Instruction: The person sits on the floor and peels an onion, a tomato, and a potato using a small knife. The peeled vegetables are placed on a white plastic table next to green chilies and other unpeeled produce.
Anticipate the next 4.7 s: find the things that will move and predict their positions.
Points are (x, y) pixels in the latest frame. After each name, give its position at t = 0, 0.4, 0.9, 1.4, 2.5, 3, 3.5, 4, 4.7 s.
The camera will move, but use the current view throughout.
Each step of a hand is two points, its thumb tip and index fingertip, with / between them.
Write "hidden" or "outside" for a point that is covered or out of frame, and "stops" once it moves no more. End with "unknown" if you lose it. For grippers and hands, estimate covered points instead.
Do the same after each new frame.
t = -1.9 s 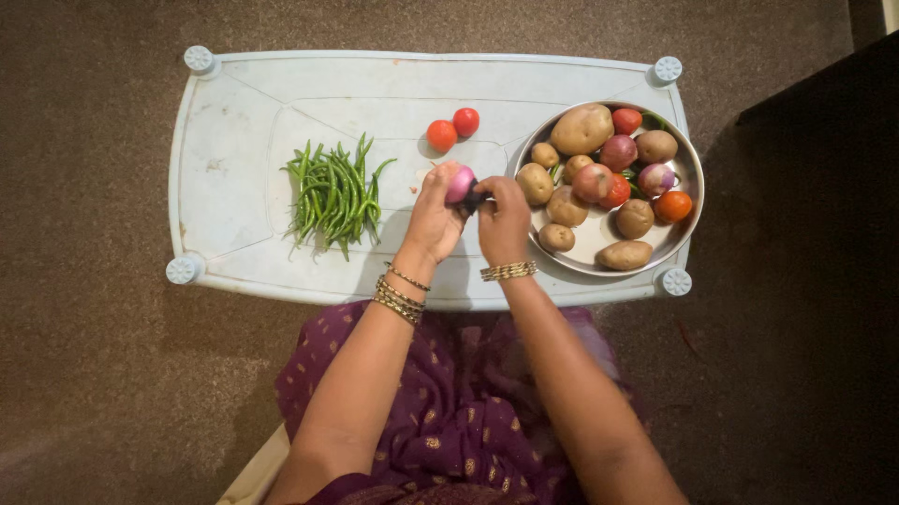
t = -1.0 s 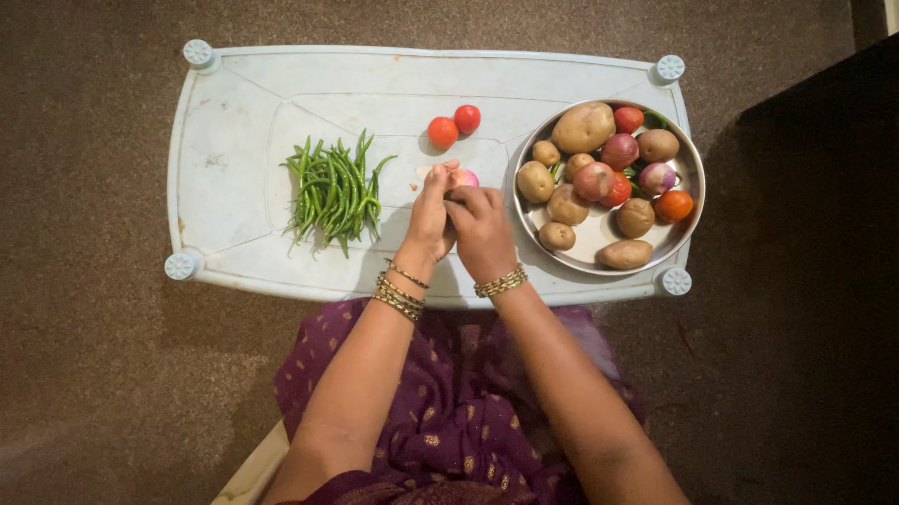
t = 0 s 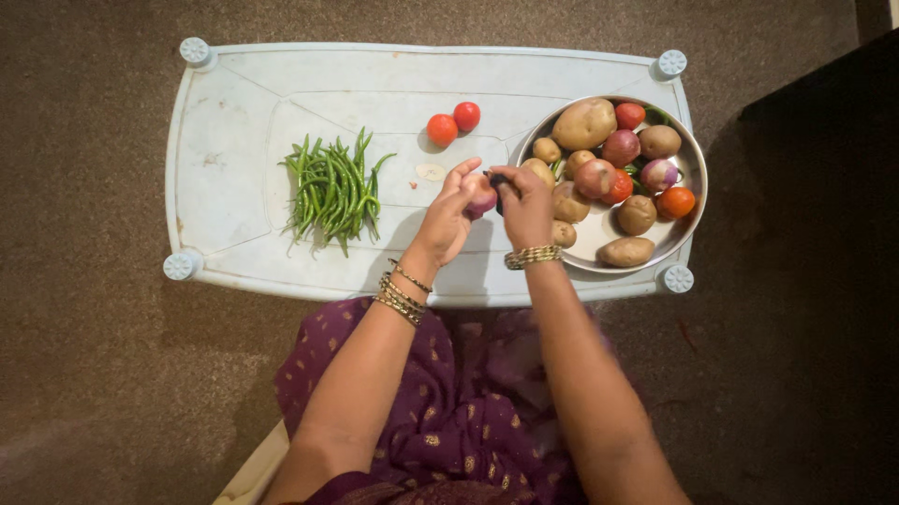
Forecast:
peeled pink onion: (479, 195) (474, 195) (462, 191) (479, 193) (480, 194) (462, 181) (480, 197) (457, 185) (481, 194)
small black knife: (497, 187) (488, 183) (468, 183) (492, 180) (492, 178) (460, 195) (489, 181) (465, 190) (496, 188)
left hand: (471, 182)/(478, 163) (468, 182)/(463, 167) (445, 172)/(455, 168) (465, 182)/(464, 172) (470, 181)/(473, 170) (444, 168)/(451, 165) (472, 178)/(474, 171) (438, 170)/(459, 171) (466, 178)/(480, 174)
right hand: (499, 185)/(493, 169) (495, 187)/(494, 176) (476, 197)/(472, 184) (500, 185)/(497, 174) (500, 182)/(502, 175) (460, 211)/(459, 200) (498, 184)/(495, 175) (473, 201)/(473, 189) (501, 186)/(498, 175)

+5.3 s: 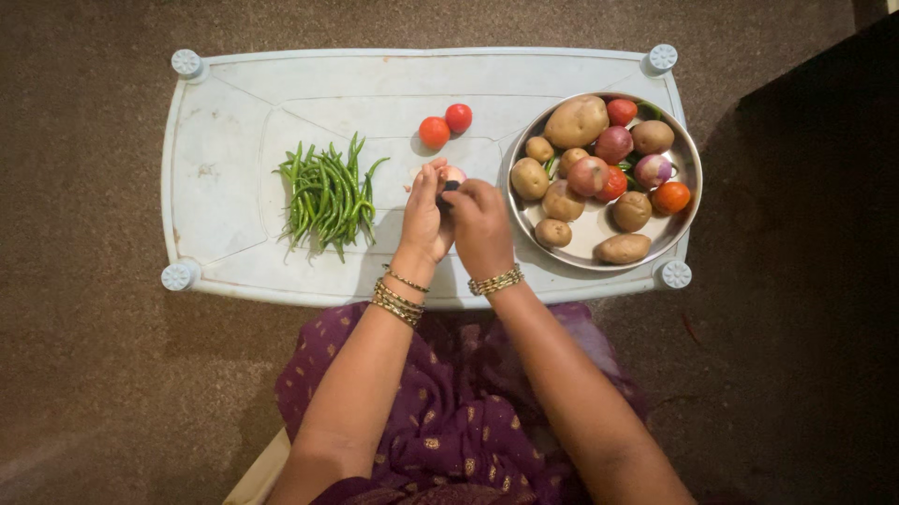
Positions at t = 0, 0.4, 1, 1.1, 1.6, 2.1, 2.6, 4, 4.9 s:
peeled pink onion: (451, 180) (470, 203) (448, 186) (444, 185) (457, 196) (451, 185) (466, 202) (463, 195) (461, 196)
small black knife: (448, 192) (479, 182) (448, 196) (445, 200) (478, 193) (449, 193) (479, 182) (484, 182) (482, 196)
left hand: (424, 167)/(444, 162) (456, 175)/(470, 170) (422, 176)/(444, 175) (414, 176)/(440, 173) (435, 172)/(459, 170) (427, 170)/(445, 167) (444, 176)/(464, 170) (465, 183)/(455, 172) (447, 174)/(464, 171)
right hand: (453, 208)/(449, 195) (489, 185)/(483, 176) (461, 209)/(453, 195) (457, 212)/(449, 201) (483, 192)/(481, 179) (451, 206)/(445, 199) (486, 186)/(483, 177) (483, 186)/(483, 177) (486, 194)/(482, 180)

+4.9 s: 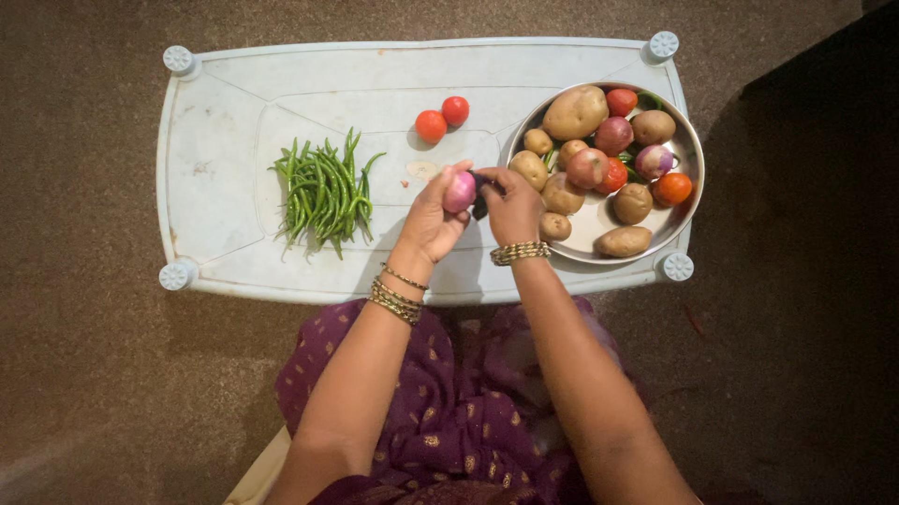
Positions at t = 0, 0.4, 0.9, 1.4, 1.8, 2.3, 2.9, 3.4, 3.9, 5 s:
peeled pink onion: (459, 191) (445, 187) (444, 177) (469, 197) (456, 180) (463, 196) (451, 180) (447, 182) (453, 187) (465, 193)
small black knife: (480, 191) (462, 184) (447, 185) (479, 175) (446, 191) (470, 181) (456, 184) (469, 194) (465, 177) (477, 179)
left hand: (445, 169)/(463, 165) (429, 167)/(449, 163) (431, 164)/(442, 160) (464, 186)/(470, 164) (429, 167)/(454, 163) (442, 168)/(469, 166) (441, 168)/(446, 168) (423, 165)/(445, 157) (436, 160)/(452, 141) (446, 168)/(453, 172)
right hand: (484, 188)/(481, 175) (473, 196)/(467, 182) (460, 198)/(452, 180) (487, 178)/(483, 169) (447, 209)/(442, 200) (475, 185)/(475, 175) (462, 196)/(459, 185) (472, 191)/(472, 179) (468, 187)/(467, 176) (478, 184)/(477, 174)

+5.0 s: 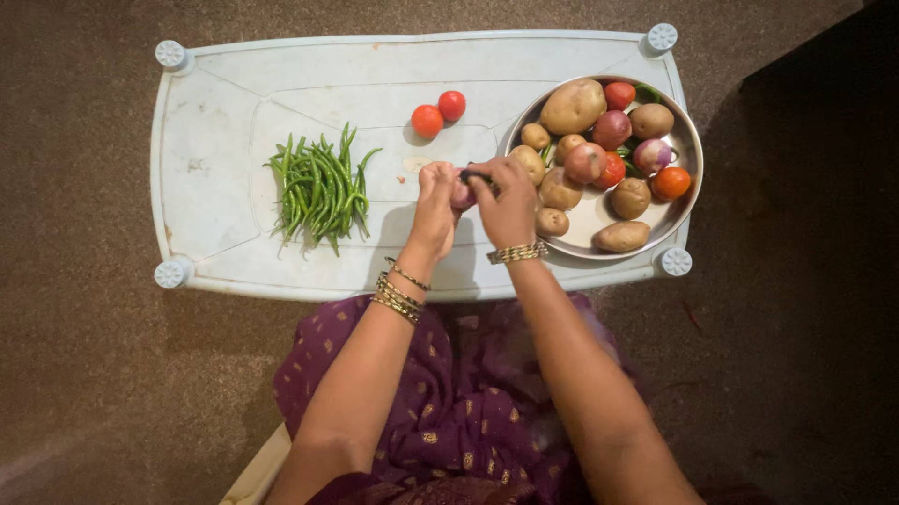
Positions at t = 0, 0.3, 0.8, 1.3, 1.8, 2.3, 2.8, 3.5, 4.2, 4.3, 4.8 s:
peeled pink onion: (462, 191) (446, 173) (463, 193) (437, 202) (415, 209) (391, 204) stops
small black knife: (475, 177) (444, 188) (474, 173) (457, 191) (466, 210) (485, 207) (678, 163) (689, 165) (678, 165) (676, 164) (645, 163)
orange-red tomato: (611, 170) (611, 170) (611, 170) (611, 170) (611, 170) (611, 170) (611, 170) (620, 161) (612, 167) (614, 166) (533, 163)
left hand: (443, 165)/(451, 170) (420, 162)/(438, 158) (439, 165)/(457, 167) (440, 188)/(455, 197) (428, 209)/(404, 188) (412, 218)/(401, 191) (479, 239)/(466, 204) (592, 154)/(598, 141) (598, 188)/(598, 149) (606, 188)/(598, 142) (542, 179)/(515, 149)
right hand: (476, 181)/(474, 172) (447, 206)/(440, 196) (480, 175)/(477, 166) (460, 196)/(460, 188) (466, 210)/(468, 204) (486, 208)/(484, 198) (670, 164)/(682, 152) (693, 166)/(706, 155) (680, 164)/(695, 153) (679, 164)/(691, 153) (637, 158)/(652, 143)

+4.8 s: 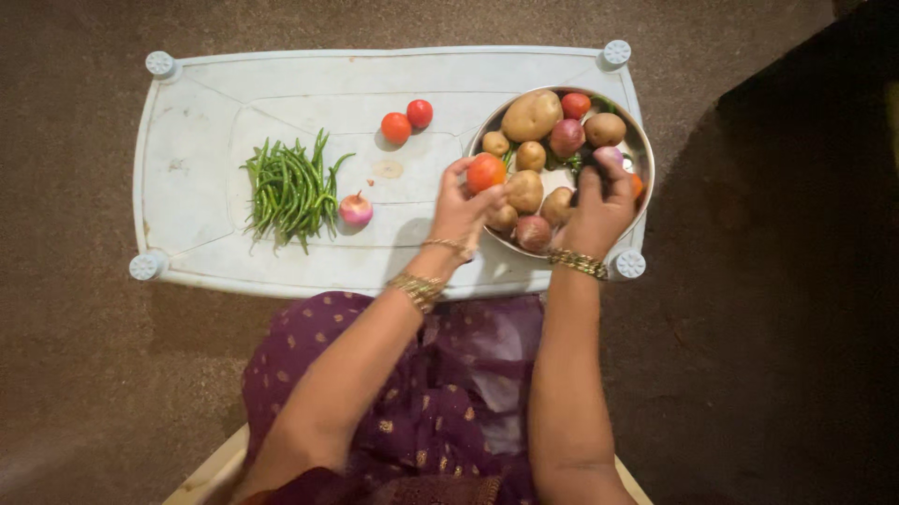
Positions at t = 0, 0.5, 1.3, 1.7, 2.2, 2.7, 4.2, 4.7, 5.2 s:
small black knife: (593, 174) (448, 177) (447, 178) (446, 178) (437, 181) (445, 184) (442, 184) (413, 185) (454, 185)
orange-red tomato: (485, 173) (421, 183) (421, 184) (427, 191) (422, 190) (428, 196) (415, 192) (410, 181) (429, 189)
left hand: (499, 188)/(476, 161) (414, 187)/(415, 167) (419, 187)/(425, 165) (436, 200)/(435, 169) (437, 204)/(431, 172) (442, 203)/(441, 176) (412, 185)/(418, 177) (403, 177)/(418, 177) (412, 181)/(431, 172)
right hand: (586, 169)/(597, 155) (444, 181)/(448, 169) (454, 182)/(451, 169) (449, 183)/(449, 174) (439, 184)/(437, 175) (446, 184)/(444, 176) (443, 188)/(443, 180) (415, 201)/(410, 188) (456, 186)/(454, 176)

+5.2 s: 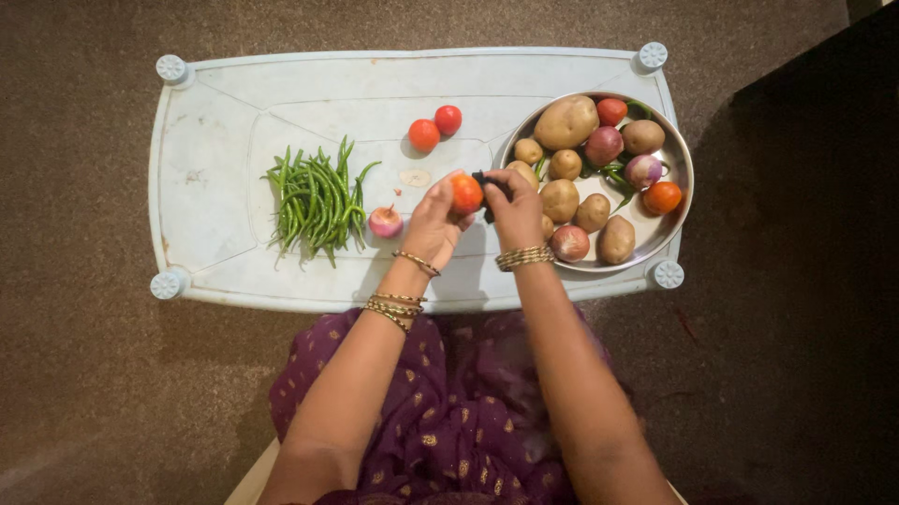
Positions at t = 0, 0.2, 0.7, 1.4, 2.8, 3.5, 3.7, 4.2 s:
small black knife: (485, 187) (489, 181) (462, 190) (458, 192) (470, 189) (456, 197) (471, 190) (468, 189)
orange-red tomato: (465, 194) (472, 197) (442, 184) (439, 183) (446, 187) (442, 183) (447, 186) (460, 204)
left hand: (443, 184)/(459, 173) (458, 190)/(467, 176) (416, 177)/(438, 175) (420, 171)/(434, 163) (426, 171)/(452, 177) (417, 171)/(438, 163) (431, 173)/(445, 165) (441, 178)/(463, 175)
right hand: (487, 188)/(485, 177) (493, 184)/(491, 175) (468, 202)/(464, 189) (464, 204)/(458, 192) (473, 199)/(474, 188) (460, 211)/(459, 198) (469, 200)/(472, 188) (470, 200)/(466, 188)

